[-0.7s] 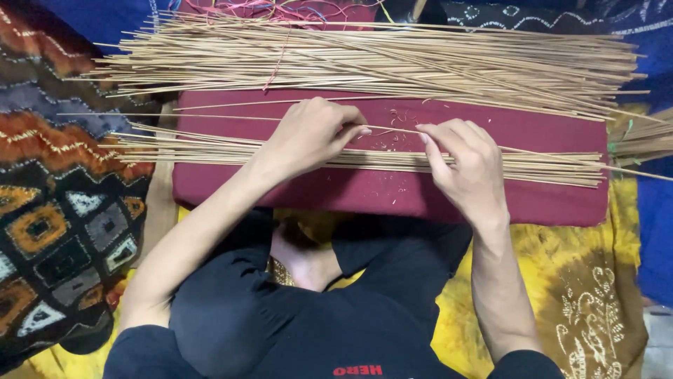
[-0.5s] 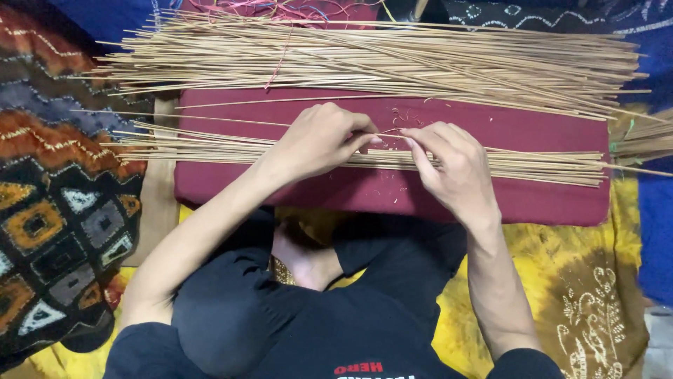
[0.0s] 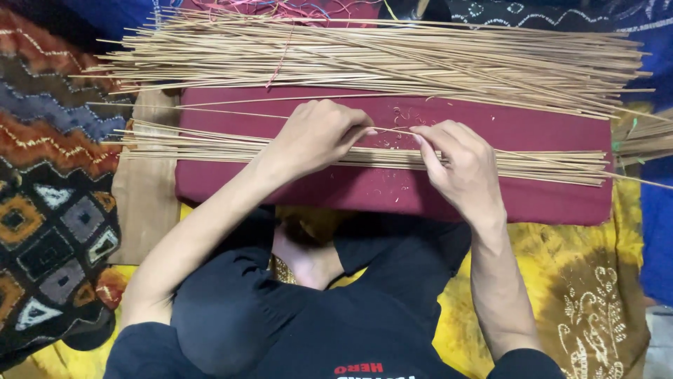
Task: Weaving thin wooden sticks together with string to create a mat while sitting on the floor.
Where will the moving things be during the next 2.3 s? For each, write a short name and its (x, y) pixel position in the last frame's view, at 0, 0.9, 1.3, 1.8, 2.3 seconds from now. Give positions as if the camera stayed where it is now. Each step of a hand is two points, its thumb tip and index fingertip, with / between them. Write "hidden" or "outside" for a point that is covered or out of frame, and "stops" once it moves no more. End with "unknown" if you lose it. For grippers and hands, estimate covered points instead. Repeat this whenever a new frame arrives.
thin wooden stick: (393, 131) (394, 140) (393, 131) (387, 140) (388, 146)
left hand: (365, 131)/(364, 136) (376, 140)/(371, 146) (363, 133)/(356, 140) (370, 140)/(366, 146) (364, 146)/(361, 153)
right hand: (417, 138)/(412, 132) (406, 143)/(401, 138) (418, 136)/(413, 131) (401, 147)/(395, 141) (399, 148)/(396, 145)

